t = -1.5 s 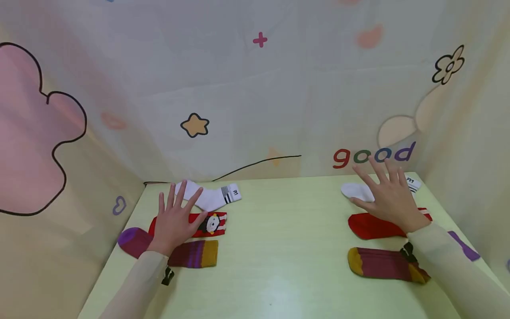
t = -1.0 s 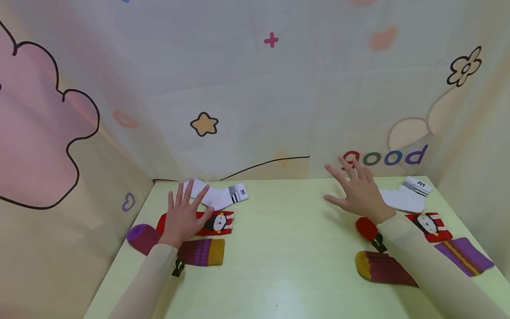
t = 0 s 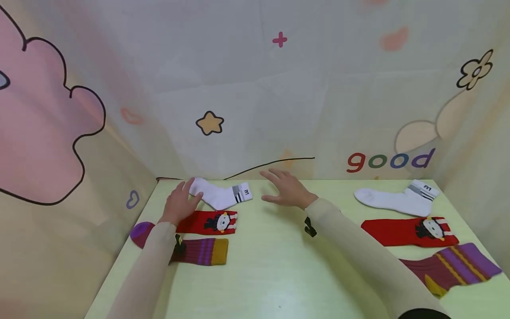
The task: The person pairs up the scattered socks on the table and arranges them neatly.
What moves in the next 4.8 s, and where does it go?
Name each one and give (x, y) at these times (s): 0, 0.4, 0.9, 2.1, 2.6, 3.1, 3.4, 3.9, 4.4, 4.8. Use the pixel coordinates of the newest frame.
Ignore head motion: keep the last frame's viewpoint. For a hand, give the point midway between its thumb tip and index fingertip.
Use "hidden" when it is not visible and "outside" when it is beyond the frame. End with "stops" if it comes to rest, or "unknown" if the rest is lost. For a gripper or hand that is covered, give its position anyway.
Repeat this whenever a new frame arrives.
white sock with black stripes: (221, 196) (221, 196) (220, 197) (219, 197) (219, 197) (219, 197) (220, 197) (221, 196) (224, 192) (228, 188)
left hand: (205, 185) (202, 183) (201, 182) (203, 186) (199, 185) (200, 184) (201, 181) (201, 181) (201, 177) (202, 174)
right hand: (264, 183) (251, 186) (245, 185) (244, 190) (243, 189) (244, 189) (246, 187) (248, 185) (250, 181) (254, 178)

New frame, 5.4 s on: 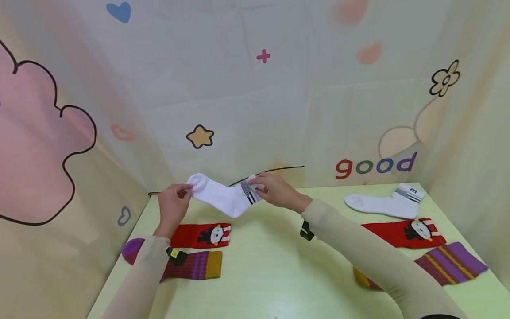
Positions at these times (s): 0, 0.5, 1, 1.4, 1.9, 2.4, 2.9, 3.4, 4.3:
white sock with black stripes: (229, 199) (234, 204) (240, 208) (247, 213) (257, 220) (268, 228) (279, 238) (290, 249) (296, 261)
left hand: (200, 187) (204, 190) (210, 195) (217, 199) (225, 204) (235, 211) (244, 221) (252, 231) (259, 241)
right hand: (255, 187) (262, 191) (269, 196) (276, 200) (286, 205) (298, 212) (311, 219) (321, 230) (325, 240)

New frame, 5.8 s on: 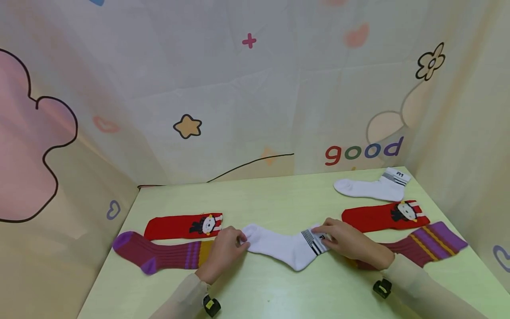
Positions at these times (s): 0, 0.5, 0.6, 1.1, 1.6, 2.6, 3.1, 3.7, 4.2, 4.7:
white sock with black stripes: (288, 250) (289, 250) (289, 250) (307, 255) stops
left hand: (252, 238) (252, 238) (253, 238) (266, 223) (293, 201) (323, 184) (331, 183) (339, 183) (345, 181) (350, 185)
right hand: (315, 232) (315, 232) (315, 232) (327, 215) (340, 195) (357, 178) (361, 175) (367, 173) (371, 173) (376, 174)

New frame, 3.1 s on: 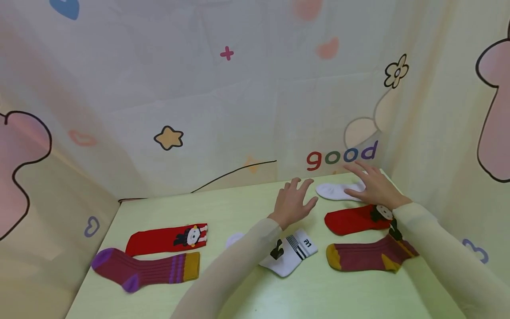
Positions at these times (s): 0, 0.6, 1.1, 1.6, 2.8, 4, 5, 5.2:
white sock with black stripes: (343, 191) (343, 191) (343, 191) (343, 191) (354, 189) stops
left hand: (313, 187) (321, 187) (326, 185) (331, 188) (333, 197) (330, 196) (329, 191) (328, 189)
right hand: (341, 178) (346, 176) (351, 176) (356, 176) (357, 182) (358, 183) (367, 173) (368, 172)

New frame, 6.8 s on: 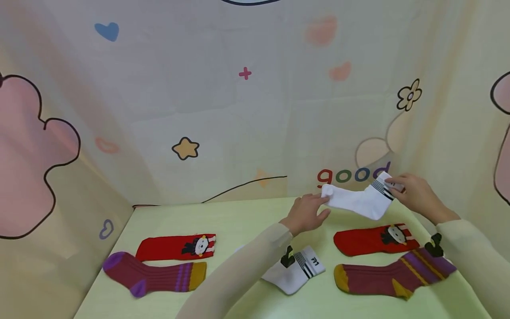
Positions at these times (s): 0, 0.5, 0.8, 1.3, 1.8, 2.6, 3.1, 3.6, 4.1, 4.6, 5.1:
white sock with black stripes: (361, 202) (356, 205) (350, 209) (339, 217) (326, 228) (306, 251) (293, 269) (284, 286) (282, 297) (282, 304) (282, 307)
left hand: (327, 201) (321, 203) (315, 206) (301, 212) (287, 223) (264, 241) (252, 258) (247, 271) (243, 281) (243, 290) (244, 295)
right hand: (380, 185) (377, 189) (373, 193) (364, 200) (353, 210) (336, 231) (326, 249) (320, 267) (317, 276) (317, 283) (317, 289)

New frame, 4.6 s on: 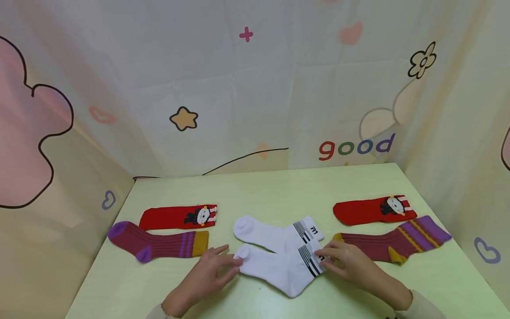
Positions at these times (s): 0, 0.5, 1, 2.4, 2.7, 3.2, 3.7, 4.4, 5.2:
white sock with black stripes: (282, 272) (282, 274) (281, 274) (283, 274) (283, 273) (283, 273) (282, 274) (279, 275) (281, 249)
left hand: (245, 259) (246, 264) (247, 256) (251, 248) (254, 249) (254, 250) (252, 252) (246, 251) (247, 231)
right hand: (316, 253) (316, 259) (315, 259) (306, 251) (304, 254) (305, 256) (305, 254) (307, 253) (313, 233)

